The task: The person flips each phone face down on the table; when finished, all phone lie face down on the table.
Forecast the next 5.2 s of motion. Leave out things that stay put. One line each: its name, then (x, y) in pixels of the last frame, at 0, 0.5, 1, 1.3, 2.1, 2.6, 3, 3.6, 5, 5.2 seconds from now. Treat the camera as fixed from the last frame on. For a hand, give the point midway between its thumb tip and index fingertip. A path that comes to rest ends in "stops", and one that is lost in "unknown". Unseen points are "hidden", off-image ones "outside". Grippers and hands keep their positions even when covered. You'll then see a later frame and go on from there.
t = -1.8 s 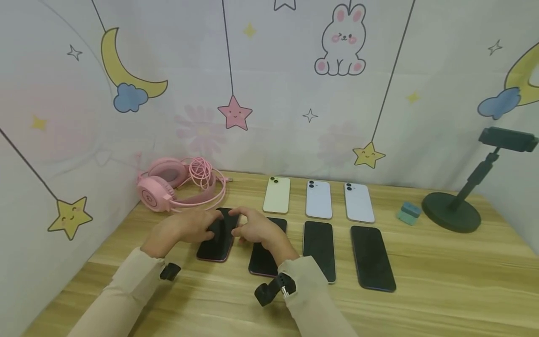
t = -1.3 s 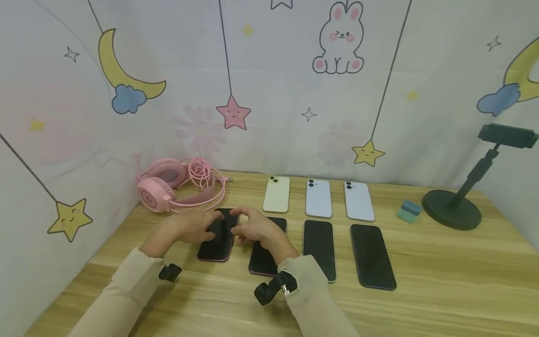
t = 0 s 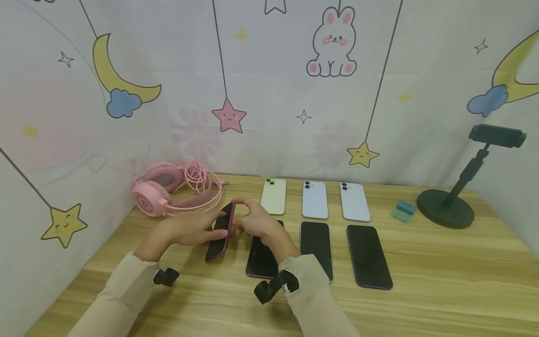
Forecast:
left hand: (224, 221) (228, 218) (225, 212) (224, 211) (220, 212) (212, 215) (206, 220) (207, 226) (210, 231) (211, 233)
right hand: (228, 210) (228, 207) (225, 206) (226, 206) (223, 213) (222, 218) (222, 218) (223, 219) stops

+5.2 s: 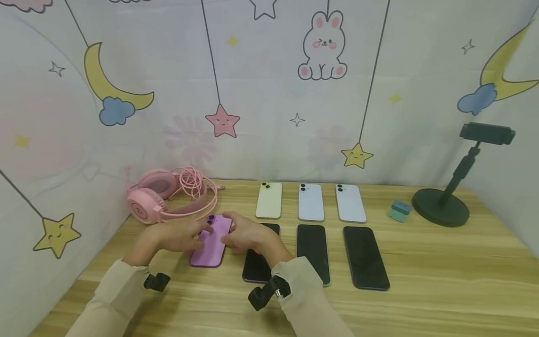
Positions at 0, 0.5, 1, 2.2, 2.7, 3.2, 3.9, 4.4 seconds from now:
left hand: (207, 238) (207, 238) (214, 238) (241, 235) (252, 239) (257, 242) (261, 239) (262, 236)
right hand: (218, 227) (218, 230) (232, 226) (266, 224) (271, 226) (274, 222) stops

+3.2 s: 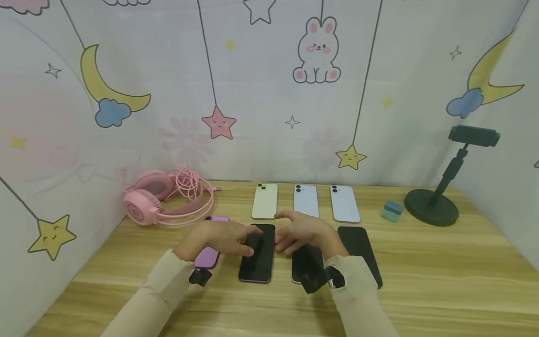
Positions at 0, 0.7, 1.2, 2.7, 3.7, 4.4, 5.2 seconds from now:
pink-purple phone: (258, 253) (258, 250) (259, 249) (262, 243) (256, 242) stops
left hand: (253, 242) (257, 239) (258, 237) (266, 227) (257, 228) (248, 233) (245, 238)
right hand: (270, 222) (269, 222) (269, 221) (262, 209) (256, 217) (253, 222) (257, 225)

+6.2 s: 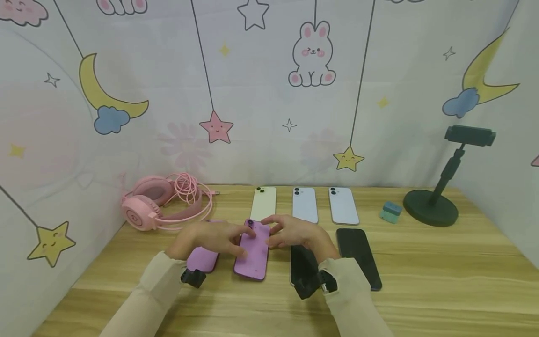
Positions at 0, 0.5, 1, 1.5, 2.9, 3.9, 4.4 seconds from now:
left hand: (247, 245) (247, 244) (248, 244) (248, 243) (283, 242) (292, 246) (296, 249)
right hand: (258, 233) (260, 231) (261, 232) (270, 229) (299, 227) (309, 230) (309, 233)

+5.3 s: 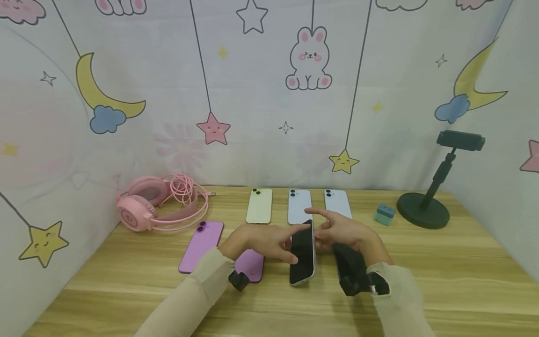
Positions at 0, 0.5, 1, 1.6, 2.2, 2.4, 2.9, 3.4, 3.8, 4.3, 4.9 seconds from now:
left hand: (300, 241) (302, 236) (303, 238) (300, 238) (297, 237) (296, 239) (294, 240) (292, 243) (291, 247) (291, 250) (291, 252)
right hand: (305, 221) (300, 218) (294, 221) (295, 229) (295, 229) (295, 230) (296, 235) (299, 235) stops

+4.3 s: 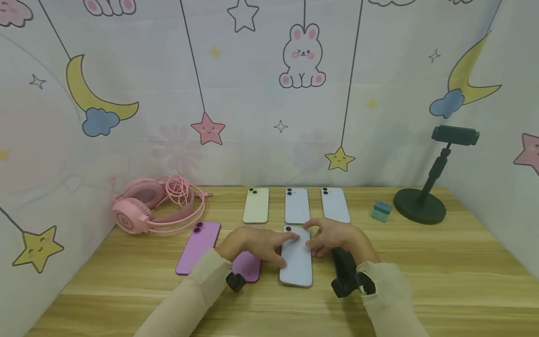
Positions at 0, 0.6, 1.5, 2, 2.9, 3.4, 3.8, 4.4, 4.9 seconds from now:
left hand: (288, 249) (288, 251) (293, 256) (313, 255) (332, 252) (335, 255) (337, 257) (338, 252) (341, 250)

